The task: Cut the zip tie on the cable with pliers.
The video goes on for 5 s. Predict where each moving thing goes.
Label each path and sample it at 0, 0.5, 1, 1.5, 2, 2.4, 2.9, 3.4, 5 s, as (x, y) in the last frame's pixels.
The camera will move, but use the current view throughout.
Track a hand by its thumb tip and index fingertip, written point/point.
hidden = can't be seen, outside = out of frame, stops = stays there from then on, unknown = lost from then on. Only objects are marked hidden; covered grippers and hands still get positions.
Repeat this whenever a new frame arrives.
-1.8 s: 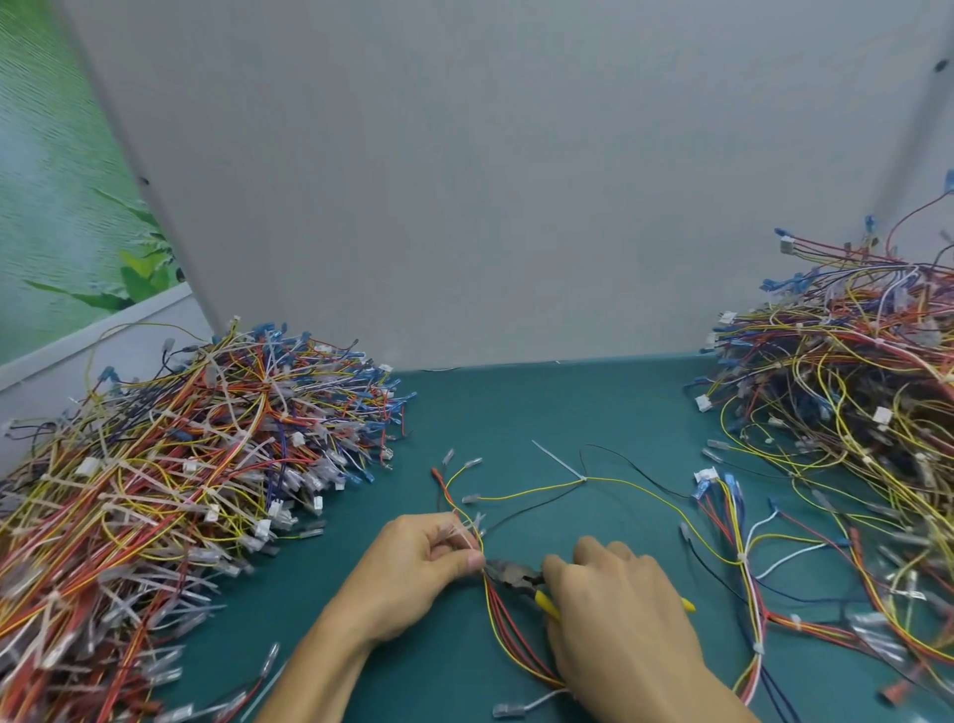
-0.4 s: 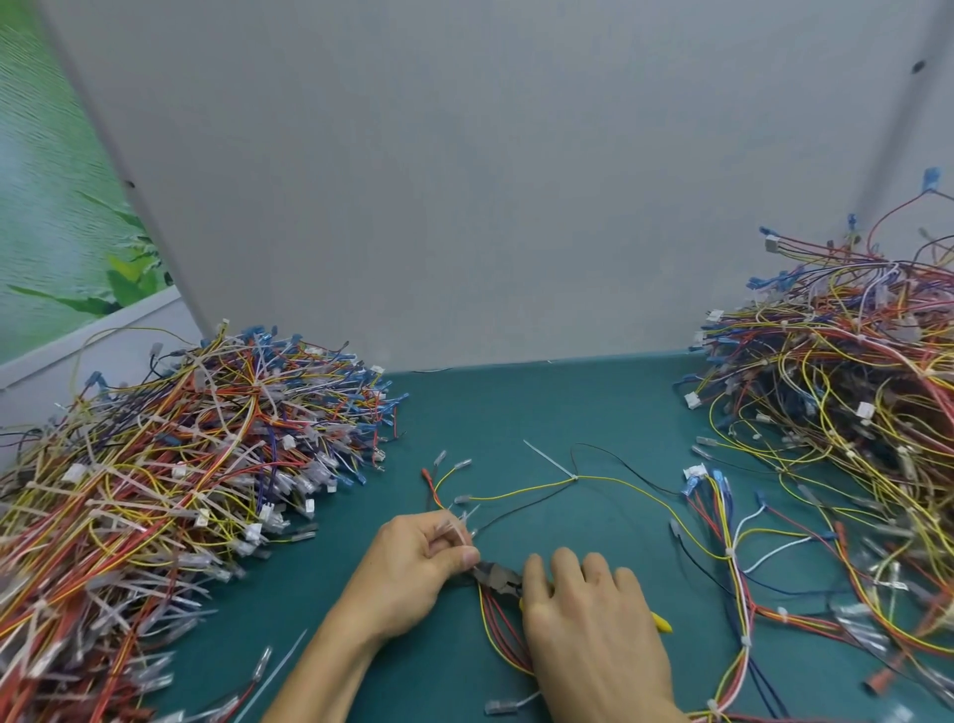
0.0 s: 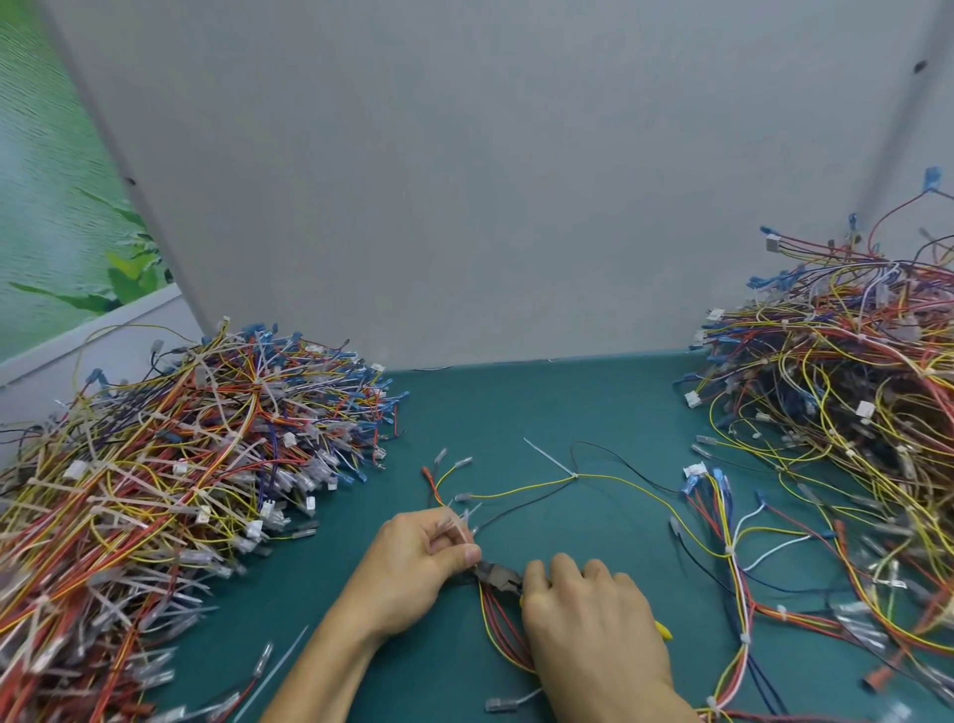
yellow-handled cutting pliers: (514, 586) (588, 480) (597, 458) (623, 489) (622, 531) (603, 529) (599, 527) (596, 532) hidden
multicolored cable bundle: (525, 668) (589, 692) (589, 692) (531, 678) (526, 679) (527, 680) (525, 680) (525, 680) hidden
bunch of white zip tie tails: (456, 525) (401, 494) (466, 473) (539, 427) (528, 487) (522, 485) (522, 484) (524, 485) hidden
left hand: (476, 551)/(472, 558) (413, 515)/(431, 516) (495, 480)/(503, 491) (570, 459)/(557, 459) (551, 497)/(544, 524) stops
right hand: (564, 647)/(562, 637) (626, 508)/(613, 482) (609, 480)/(603, 468) (622, 511)/(629, 512) (650, 523)/(637, 515) (638, 529)/(626, 525) (666, 573)/(650, 559) (673, 575)/(649, 555) unknown

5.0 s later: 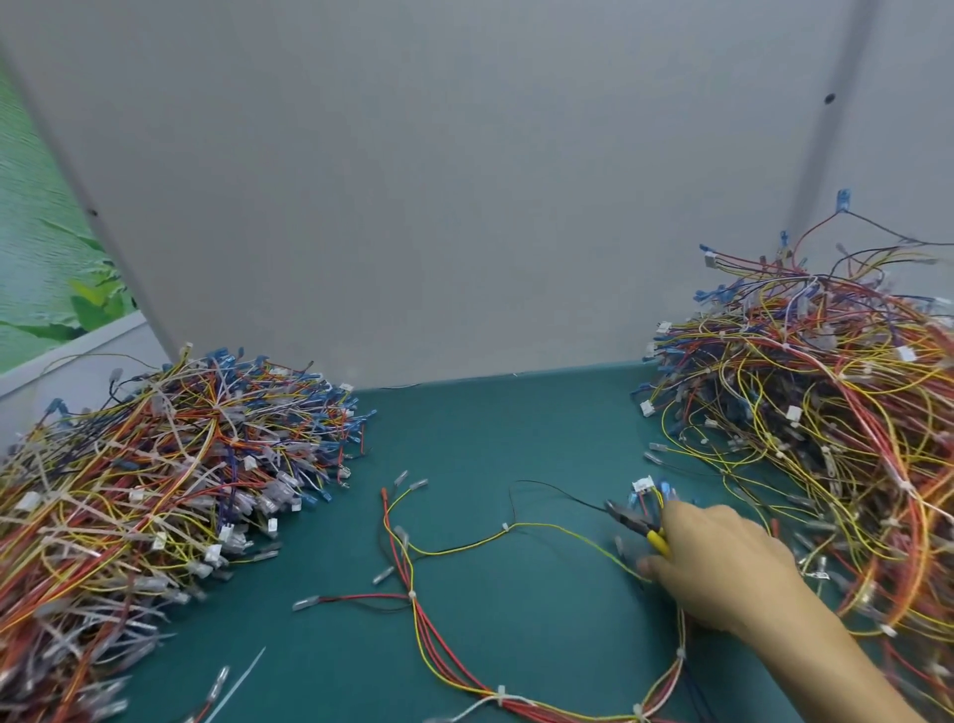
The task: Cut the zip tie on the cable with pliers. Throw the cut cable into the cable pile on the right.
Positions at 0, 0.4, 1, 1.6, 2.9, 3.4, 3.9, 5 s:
yellow-handled cutting pliers: hidden hidden (667, 434) (672, 416) (704, 374) (730, 251) (756, 132) (736, 289)
multicolored cable bundle: hidden hidden (526, 556) (512, 491) (553, 501) (698, 412) (862, 312) (825, 370)

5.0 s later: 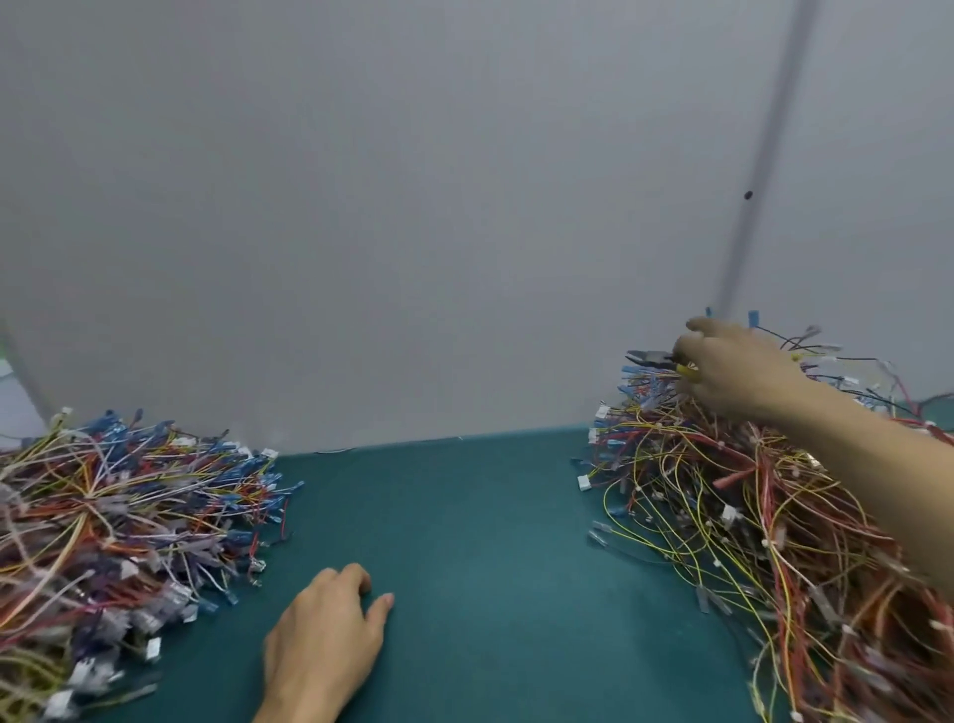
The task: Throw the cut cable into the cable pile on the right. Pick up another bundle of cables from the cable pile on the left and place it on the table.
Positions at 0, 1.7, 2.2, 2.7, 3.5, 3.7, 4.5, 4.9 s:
yellow-handled cutting pliers: (678, 365) hidden (695, 618) (520, 670) (502, 659) stops
multicolored cable bundle: (768, 455) (775, 404) (775, 404) hidden hidden hidden hidden hidden
left hand: (393, 573)/(375, 578) (398, 570)/(377, 573) (396, 576)/(376, 583) (387, 579)/(366, 575) (66, 476)/(68, 478) (106, 503)/(63, 521) outside outside

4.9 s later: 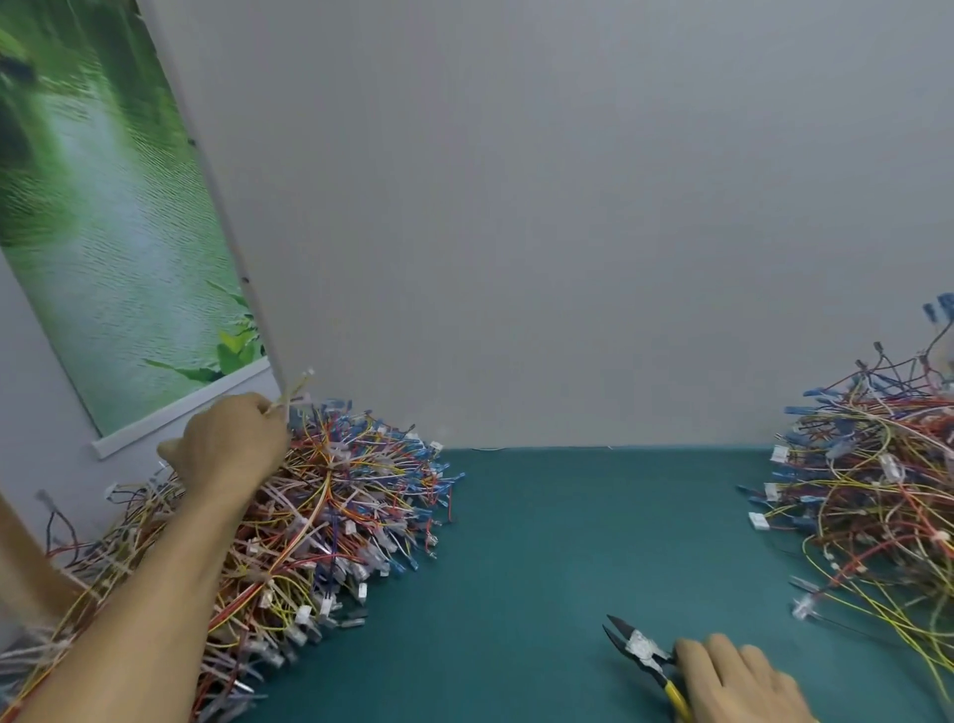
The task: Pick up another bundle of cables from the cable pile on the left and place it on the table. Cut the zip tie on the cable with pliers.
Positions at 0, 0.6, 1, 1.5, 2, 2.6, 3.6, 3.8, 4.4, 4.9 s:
yellow-handled cutting pliers: (665, 672) (686, 664) (801, 594) (735, 578) (878, 529) (801, 544) (779, 657) (771, 669) (812, 669) (812, 666)
multicolored cable bundle: (157, 544) (358, 444) (520, 677) (538, 712) (628, 595) (640, 696) outside outside outside outside
left hand: (274, 401)/(275, 426) (580, 258)/(580, 257) (671, 555)/(663, 544) outside/(698, 636) (406, 646)/(466, 635) (562, 505)/(566, 517) (507, 627)/(508, 597) (507, 622)/(507, 579) (506, 640)/(515, 590) (496, 629)/(497, 589)
right hand: (675, 699)/(692, 715) (659, 656)/(674, 634) (739, 593)/(756, 627) (678, 575)/(678, 577) (800, 500)/(817, 502) (756, 561)/(766, 565) (755, 679)/(780, 691) (742, 682)/(768, 698) (774, 688)/(786, 693) (776, 680)/(783, 679)

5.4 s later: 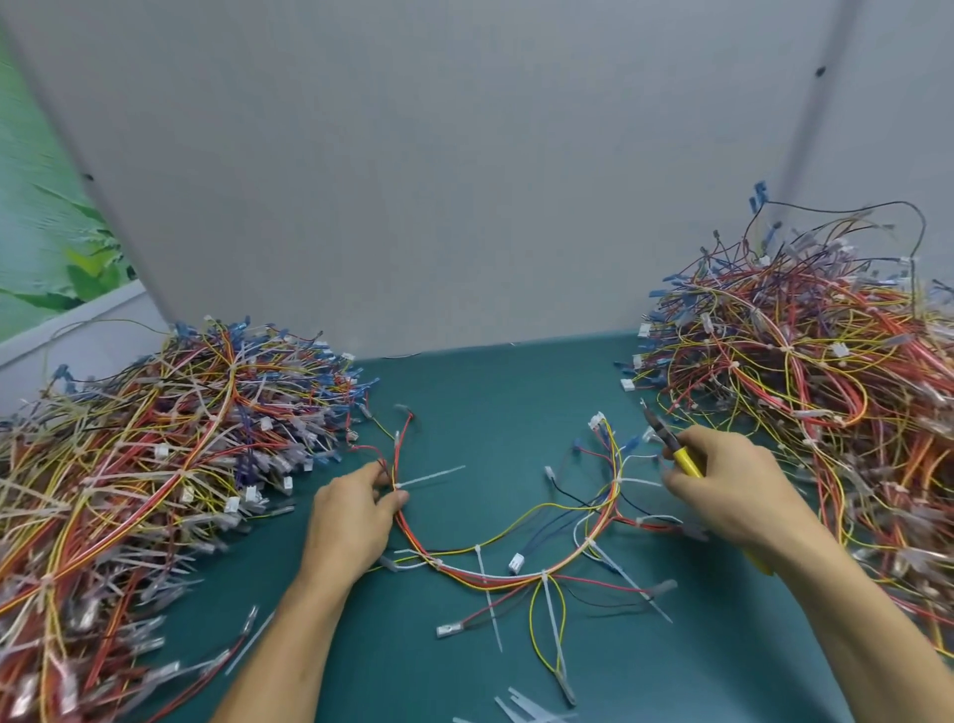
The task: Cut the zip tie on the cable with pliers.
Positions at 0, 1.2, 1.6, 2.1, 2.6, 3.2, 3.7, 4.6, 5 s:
yellow-handled cutting pliers: (681, 456) (631, 489) (634, 490) (665, 463) (690, 458) (656, 462) (669, 463) (667, 510) (668, 510)
multicolored cable bundle: (504, 581) (514, 579) (514, 579) (516, 574) (516, 573) (478, 570) (484, 581) (536, 576) (538, 577)
white zip tie tail: (642, 482) hidden hidden hidden (661, 494) hidden hidden (586, 460) (592, 459)
left hand: (401, 487)/(392, 480) (497, 428)/(518, 430) (498, 460)/(510, 460) (453, 438)/(458, 422) (464, 438)/(468, 424) (615, 506)/(616, 480) (627, 485)/(616, 486) (601, 478)/(607, 482) (609, 478)/(613, 486)
right hand: (666, 469)/(669, 469) (610, 496)/(631, 487) (610, 499)/(634, 501) (627, 469)/(647, 481) (681, 490)/(682, 485) (636, 492)/(625, 472) (651, 491)/(655, 484) (668, 505)/(665, 491) (668, 509)/(670, 493)

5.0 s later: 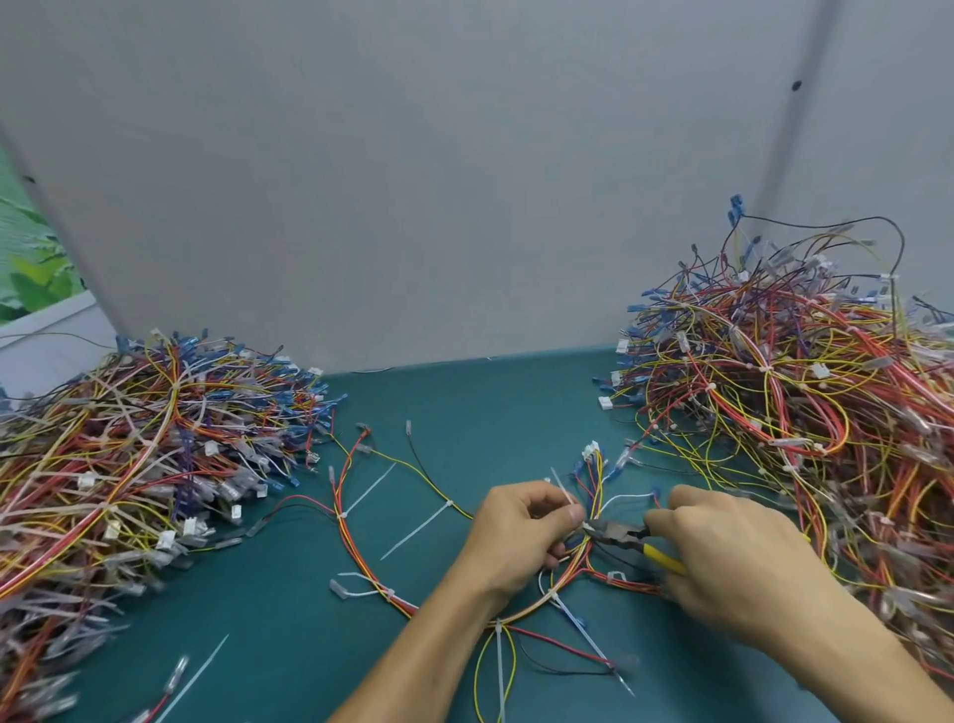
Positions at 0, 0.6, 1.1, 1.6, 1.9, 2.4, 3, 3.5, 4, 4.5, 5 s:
yellow-handled cutting pliers: (642, 544) (644, 541) (644, 541) (639, 542) (638, 544) (653, 527) (662, 539) (680, 566) stops
multicolored cable bundle: (499, 622) (500, 620) (499, 621) (498, 622) (499, 623) (491, 622) (491, 622) (491, 622) (491, 622) (434, 616) (432, 616)
white zip tie tail: (562, 487) (562, 486) (562, 485) (565, 488) (565, 488) (536, 470) hidden hidden hidden hidden hidden
left hand: (580, 508)/(584, 518) (583, 508)/(586, 516) (583, 506)/(587, 514) (584, 506)/(588, 513) (583, 507)/(586, 513) (550, 500)/(557, 500) (561, 541)/(546, 514) (596, 554)/(603, 532) (616, 586)/(627, 544) (603, 533)/(605, 541) (601, 535)/(605, 537)
right hand: (641, 544)/(644, 525) (637, 539)/(643, 524) (637, 540)/(642, 522) (636, 543)/(640, 525) (641, 546)/(642, 527) (661, 540)/(672, 532) (673, 550)/(699, 545) (713, 587)/(725, 577) (731, 585)/(734, 567) (731, 589)/(724, 572) (717, 589)/(688, 579)

